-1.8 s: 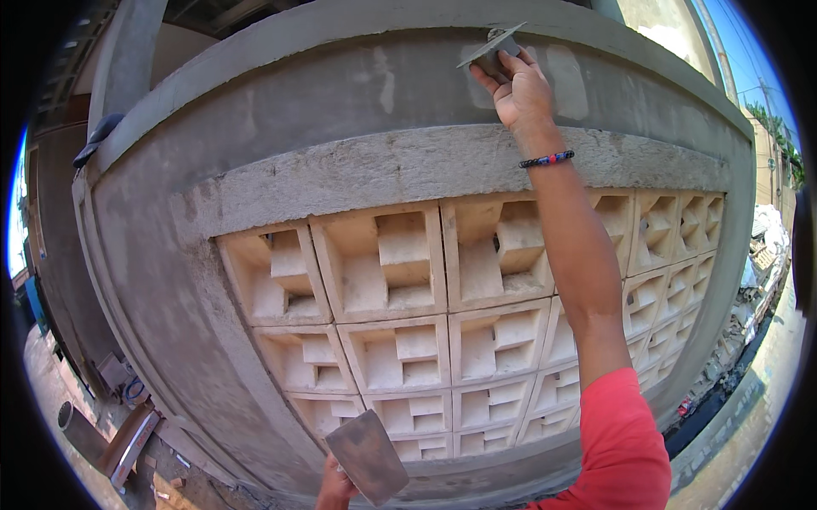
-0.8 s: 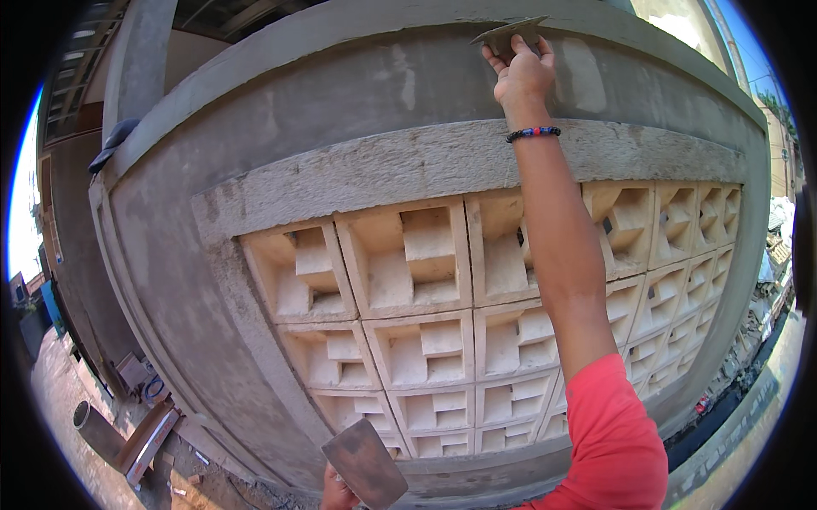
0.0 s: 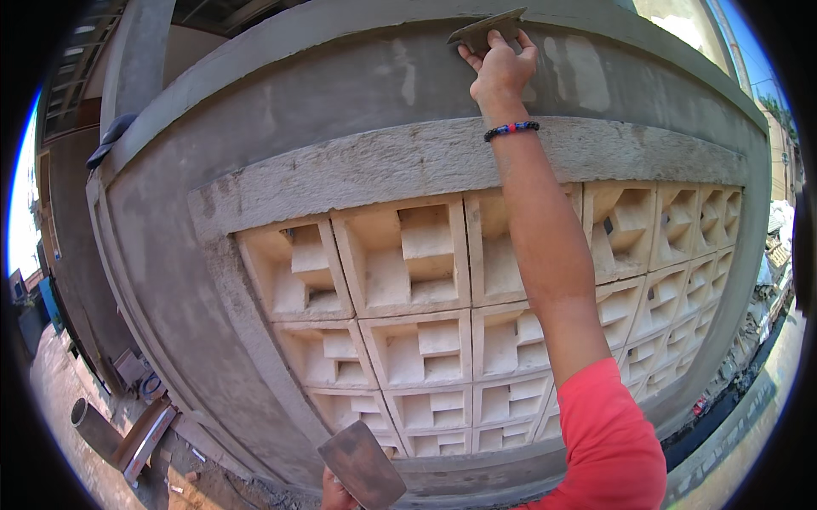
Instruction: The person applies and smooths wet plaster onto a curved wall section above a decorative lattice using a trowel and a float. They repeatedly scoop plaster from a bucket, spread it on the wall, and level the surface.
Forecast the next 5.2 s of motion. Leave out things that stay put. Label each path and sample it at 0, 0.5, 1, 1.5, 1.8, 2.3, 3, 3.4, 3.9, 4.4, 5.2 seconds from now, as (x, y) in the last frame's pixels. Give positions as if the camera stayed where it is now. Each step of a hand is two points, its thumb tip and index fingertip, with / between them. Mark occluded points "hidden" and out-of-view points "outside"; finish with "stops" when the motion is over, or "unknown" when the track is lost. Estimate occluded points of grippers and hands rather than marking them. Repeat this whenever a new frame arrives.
small square plastering trowel: (486, 29) (490, 55) (492, 290) (495, 375) (520, 359) (513, 380) (511, 380) (511, 382) (532, 408) (594, 74) (503, 41)
large rectangular plastering float: (361, 465) (374, 462) (442, 403) (454, 409) (440, 415) (462, 418) (474, 408) (472, 404) (453, 399) (417, 415) (417, 418)
left hand: (359, 467)/(359, 453) (355, 456)/(362, 445) (424, 400)/(446, 389) (440, 410)/(451, 392) (422, 404)/(447, 381) (447, 419)/(456, 407) (468, 407)/(454, 387) (459, 396)/(460, 386) (426, 391)/(440, 386) (405, 412)/(407, 401) (405, 414)/(407, 403)
right hand: (495, 36)/(514, 33) (506, 62)/(506, 46) (514, 291)/(496, 261) (518, 370)/(499, 359) (538, 363)/(525, 341) (519, 382)/(498, 372) (524, 378)/(510, 359) (523, 375)/(508, 363) (537, 402)/(516, 396) (607, 86)/(602, 76) (526, 44)/(531, 37)

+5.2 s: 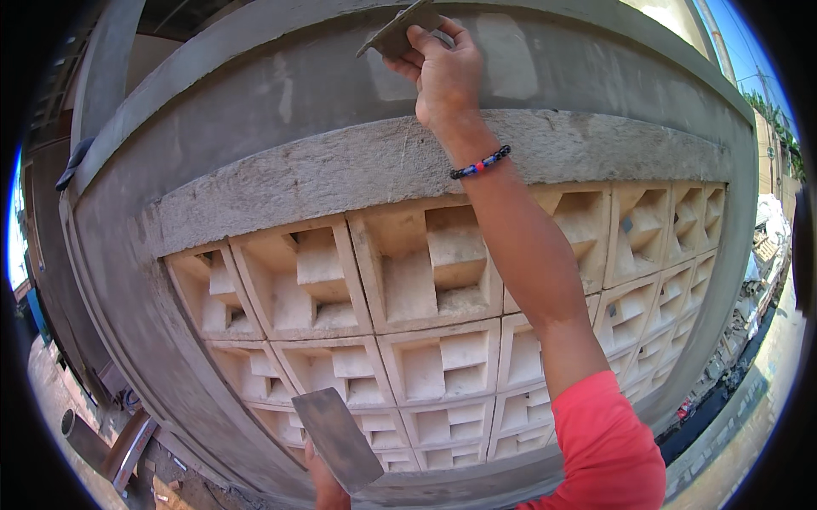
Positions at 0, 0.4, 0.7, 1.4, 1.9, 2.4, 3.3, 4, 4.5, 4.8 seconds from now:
small square plastering trowel: (400, 29) (517, 13) (364, 25) (537, 11) (309, 41) (501, 30) outside (271, 45) (541, 2) (369, 8)
large rectangular plastering float: (337, 440) (336, 447) (332, 452) (346, 457) (317, 465) (335, 460) (324, 467) (308, 471) (331, 458) (344, 457)
left hand: (323, 435)/(328, 424) (323, 445)/(326, 433) (320, 449)/(322, 435) (328, 455)/(335, 445) (301, 461)/(309, 453) (317, 456)/(326, 446) (308, 462)/(314, 453) (295, 463)/(303, 455) (311, 456)/(322, 450) (328, 455)/(334, 446)
right hand: (425, 28)/(438, 20) (528, 8)/(531, 7) (394, 12)/(409, 8) (547, 19)/(552, 19) (334, 34)/(351, 28) (529, 33)/(513, 20) outside (288, 24)/(301, 17) outside outside

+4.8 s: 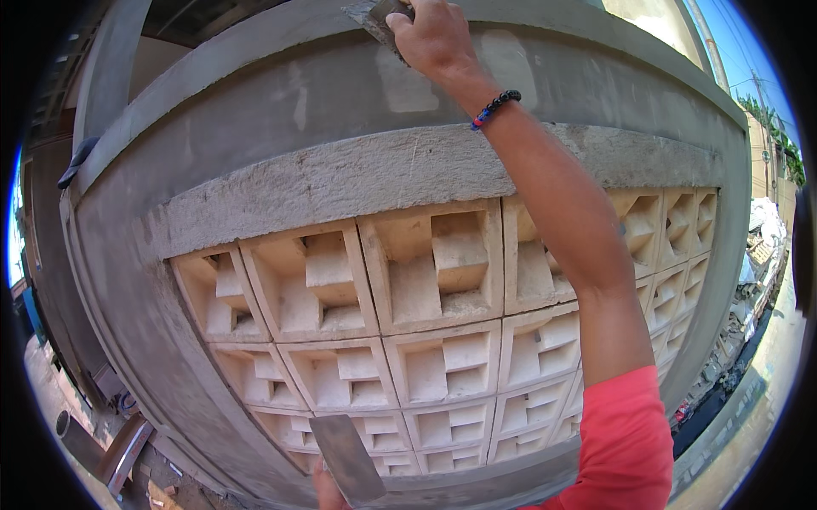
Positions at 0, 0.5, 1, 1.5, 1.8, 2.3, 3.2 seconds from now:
small square plastering trowel: (379, 22) (542, 17) (276, 49) (579, 22) (446, 10) (516, 14) (562, 20)
large rectangular plastering float: (347, 459) (349, 464) (328, 474) (370, 458) (385, 459) (390, 457) (408, 453)
left hand: (332, 457)/(337, 448) (335, 463)/(339, 452) (311, 469)/(318, 459) (352, 456)/(361, 447) (366, 455)/(375, 448) (379, 454)/(385, 451) (400, 453)/(402, 452)
right hand: (414, 5)/outside (550, 8)/(561, 4) (288, 37)/(300, 26) (581, 15)/(592, 11) (480, 0)/outside (524, 12)/(529, 9) (574, 19)/(583, 11)

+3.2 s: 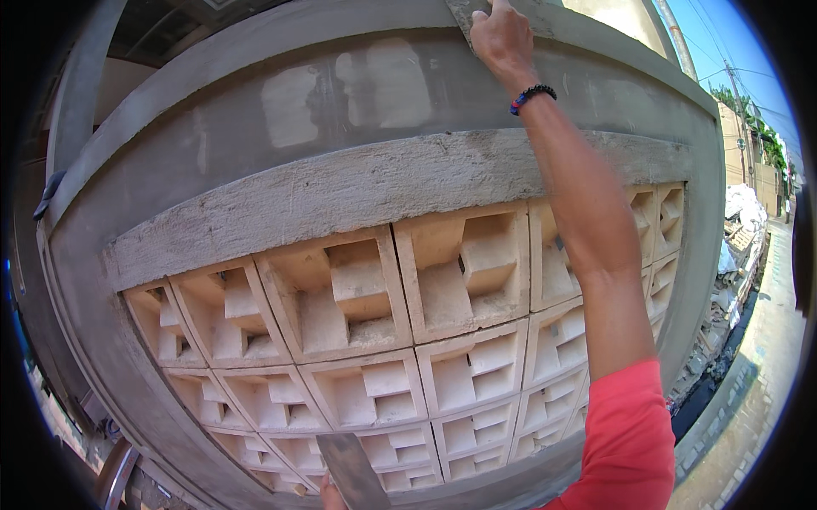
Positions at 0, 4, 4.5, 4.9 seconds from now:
small square plastering trowel: (470, 15) (281, 64) (420, 25) (193, 95)
right hand: (482, 11)/(496, 2) (307, 63)/(321, 59) (426, 34)/(435, 37) (198, 98)/(216, 93)

